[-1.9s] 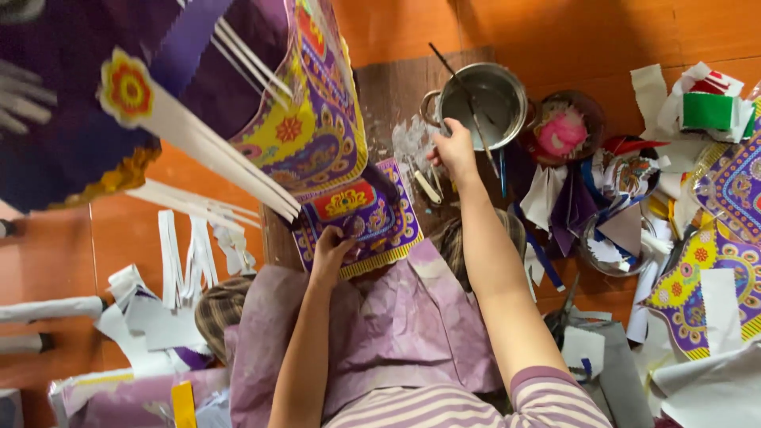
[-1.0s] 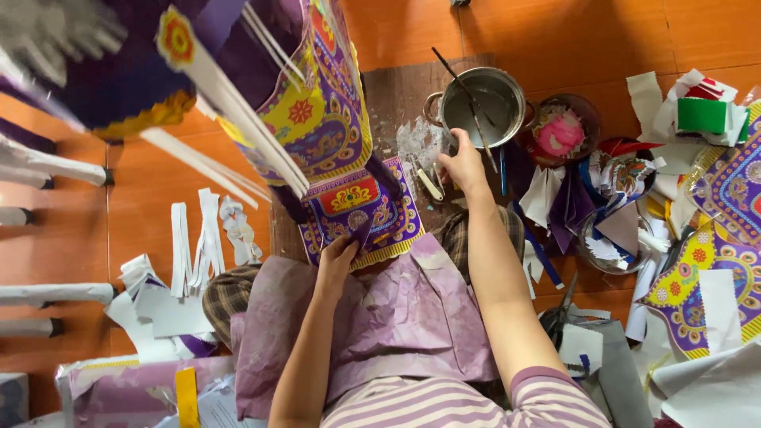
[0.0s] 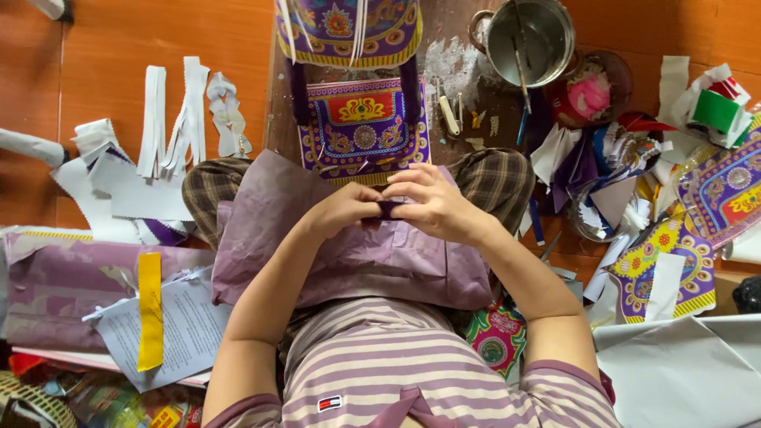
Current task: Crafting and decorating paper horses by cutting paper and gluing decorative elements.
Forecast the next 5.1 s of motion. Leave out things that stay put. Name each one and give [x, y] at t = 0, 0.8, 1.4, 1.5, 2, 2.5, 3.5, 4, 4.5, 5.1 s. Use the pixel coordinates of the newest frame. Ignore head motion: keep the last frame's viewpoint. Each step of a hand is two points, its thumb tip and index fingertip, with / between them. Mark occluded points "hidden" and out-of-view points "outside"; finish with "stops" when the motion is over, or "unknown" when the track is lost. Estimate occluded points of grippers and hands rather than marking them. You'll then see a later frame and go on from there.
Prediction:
purple paper horse ear: [386, 208] [371, 165] [377, 165] [377, 163] [413, 143] [408, 148] [406, 150] [405, 149] [403, 156] [402, 158]
purple paper horse ear: [391, 208] [377, 162] [383, 162] [384, 159] [419, 138] [418, 142] [416, 144] [412, 144] [410, 152] [408, 155]
small gold paper piece: hidden [473, 116] [471, 115] [468, 106] [432, 134] [421, 142] hidden hidden [410, 153] [409, 156]
left hand: [378, 216]/[383, 220] [363, 178]/[365, 179] [370, 174]/[373, 181] [369, 172]/[374, 180] [424, 165]/[419, 146] [412, 159]/[417, 152] [409, 154]/[410, 157] [406, 154]/[408, 158] [407, 163]/[410, 160] [405, 166]/[409, 162]
right hand: [395, 213]/[393, 214] [476, 117]/[478, 115] [467, 115]/[473, 116] [463, 112]/[468, 111] [426, 139]/[417, 116] [414, 143]/[402, 128] [413, 144]/[416, 148] [413, 146]/[413, 127] [419, 146]/[426, 121] [415, 148]/[429, 113]

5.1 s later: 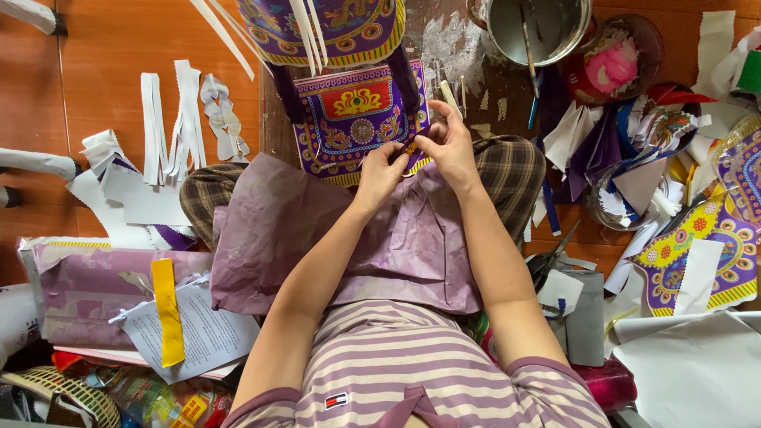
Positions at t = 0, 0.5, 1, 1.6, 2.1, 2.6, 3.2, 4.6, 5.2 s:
wooden glue stick with swab tip: [529, 57] [529, 57] [529, 57] [529, 57] [529, 57] [529, 57] [529, 57] [583, 50] [528, 54]
purple paper horse ear: [403, 151] [403, 150] [403, 148] [404, 151] [403, 153] [404, 153] [407, 150] [387, 134] [371, 111]
purple paper horse ear: [409, 147] [409, 147] [409, 145] [409, 149] [408, 151] [408, 150] [411, 147] [394, 131] [376, 108]
small gold paper piece: [410, 149] [409, 149] [410, 146] [409, 150] [408, 151] [408, 152] [410, 148] [394, 128] [370, 101]
left hand: [406, 160]/[411, 154] [406, 162]/[411, 151] [407, 156]/[410, 151] [408, 162]/[410, 153] [407, 159]/[406, 156] [407, 163]/[406, 160] [411, 170]/[407, 151] [389, 164]/[385, 153] [390, 147]/[387, 149]
right hand: [416, 141]/[430, 101] [414, 141]/[430, 99] [415, 138]/[429, 100] [413, 144]/[426, 98] [412, 147]/[426, 98] [412, 144]/[425, 99] [417, 136]/[426, 96] [566, 81]/[567, 59] [533, 101]/[535, 85]

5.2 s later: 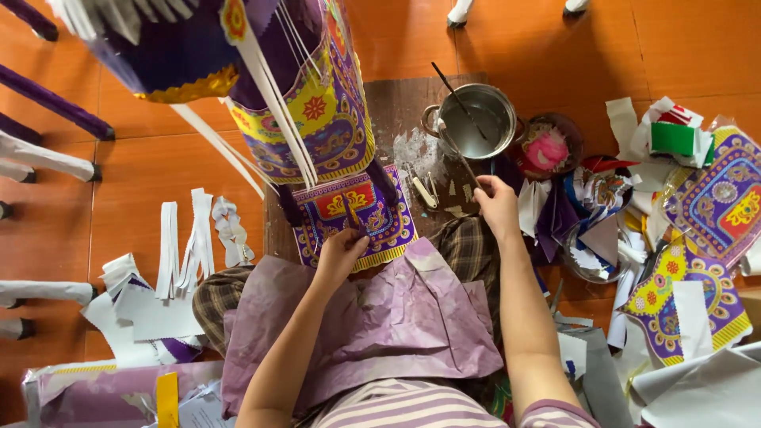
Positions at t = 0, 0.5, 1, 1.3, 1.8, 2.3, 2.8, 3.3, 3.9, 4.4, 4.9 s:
wooden glue stick with swab tip: [461, 159] [467, 222] [380, 257] [372, 264] [378, 271] [380, 274] [485, 156] [522, 264] stops
purple paper horse ear: [348, 214] [342, 220] [306, 212] [301, 220] [305, 227] [308, 227] [328, 215] [373, 217] [75, 194] hidden hidden
purple paper horse ear: [352, 212] [348, 220] [316, 214] [311, 221] [319, 229] [324, 228] [342, 214] [384, 210] outside hidden hidden
small gold paper piece: [347, 207] hidden hidden hidden hidden hidden hidden [389, 210] outside hidden hidden
left hand: [367, 241]/[366, 243] [356, 233]/[361, 236] [340, 231]/[341, 225] [332, 242]/[337, 232] [318, 254]/[327, 261] [318, 253]/[326, 262] [338, 248]/[345, 247] [388, 244]/[384, 244] [154, 209]/[121, 184] unknown
right hand: [477, 192]/[476, 180] [491, 212]/[476, 207] [446, 266]/[433, 258] [437, 270]/[427, 263] [448, 255]/[439, 252] [447, 260]/[440, 257] [514, 172]/[516, 168] [387, 245]/[386, 237] [501, 18]/[523, 14] outside outside

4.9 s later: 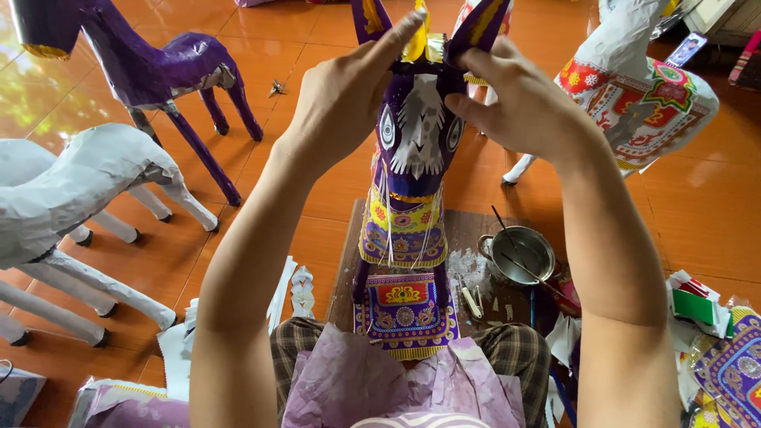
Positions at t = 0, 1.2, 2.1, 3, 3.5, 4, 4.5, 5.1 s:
purple paper horse ear: [371, 21] [372, 38] [388, 51] [368, 39] [376, 62] [384, 86] stops
purple paper horse ear: [478, 26] [485, 44] [471, 51] [468, 52] [472, 93] stops
small gold paper piece: [484, 21] [481, 34] [472, 44] [463, 43] hidden hidden hidden hidden
left hand: [387, 69]/[415, 13] [391, 88]/[411, 27] [416, 88]/[414, 34] [419, 47]/[419, 9] [443, 70]/[436, 52] [357, 171]/[373, 153] [392, 213]/[378, 169] [411, 220]/[380, 170]
right hand: [454, 104]/[452, 72] [448, 93]/[446, 84] [464, 106]/[467, 88] [467, 107]/[458, 82] [504, 99]/[491, 81] [452, 174]/[439, 147] [421, 250]/[414, 206] [427, 260]/[415, 215]

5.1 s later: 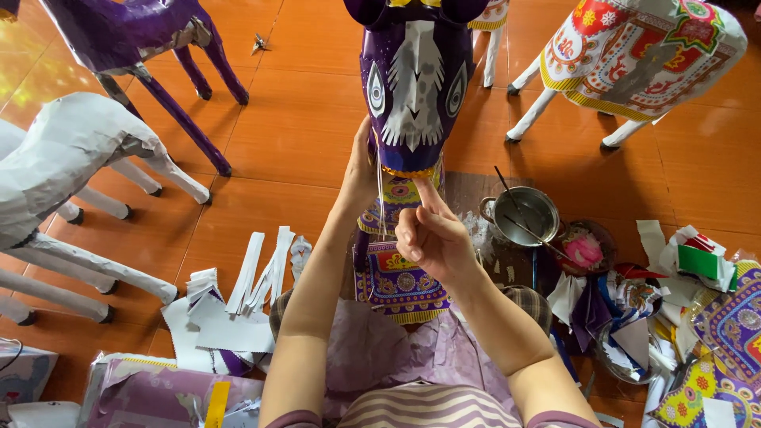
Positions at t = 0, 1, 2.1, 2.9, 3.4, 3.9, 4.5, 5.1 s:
left hand: [405, 170]/[370, 115] [363, 132]/[371, 105] [386, 153]/[385, 108] [370, 160]/[371, 112] [369, 151]/[352, 101] [367, 175]/[360, 121] [355, 158]/[356, 112] [349, 152]/[362, 120]
right hand: [420, 211]/[408, 163] [416, 211]/[402, 165] [454, 162]/[458, 123] [472, 187]/[469, 167] [470, 210]/[466, 195] [461, 219]/[456, 207] [461, 220]/[454, 210] [456, 224]/[451, 212]

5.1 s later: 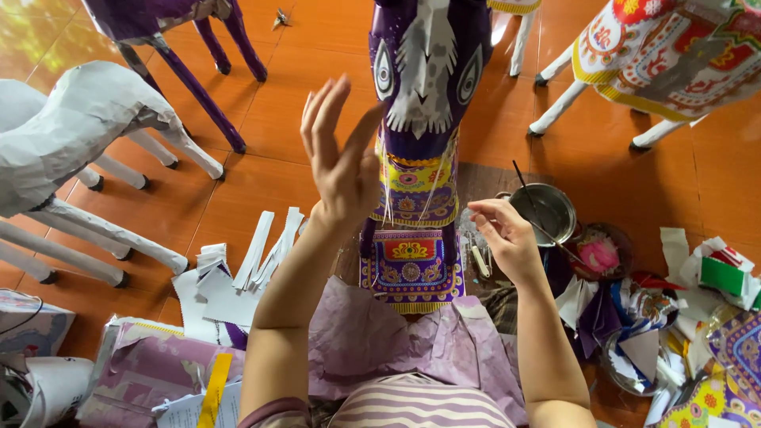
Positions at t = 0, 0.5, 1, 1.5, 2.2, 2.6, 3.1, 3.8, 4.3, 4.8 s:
pink paper scrap: [598, 254] [598, 254] [598, 254] [598, 254] [599, 231] [616, 234] [651, 244] [621, 253] stops
small white-edged paper flower cutout: hidden hidden hidden hidden hidden hidden [581, 239] [568, 251] [605, 245] [466, 284]
left hand: [373, 142]/[388, 109] [469, 175]/[460, 102] [413, 288]/[424, 265] [411, 295]/[415, 273] [411, 295]/[416, 273] [409, 298]/[413, 277] [407, 297]/[410, 277] [401, 302]/[405, 281] [427, 290]/[431, 274] [460, 293]/[462, 280]
right hand: [475, 221]/[471, 208] [487, 229]/[480, 218] [553, 277]/[554, 282] [577, 244]/[586, 237] [589, 243]/[599, 233] [612, 246]/[607, 241] [649, 253]/[650, 248] [582, 250]/[581, 253] [605, 251]/[604, 250] [465, 292]/[470, 291]

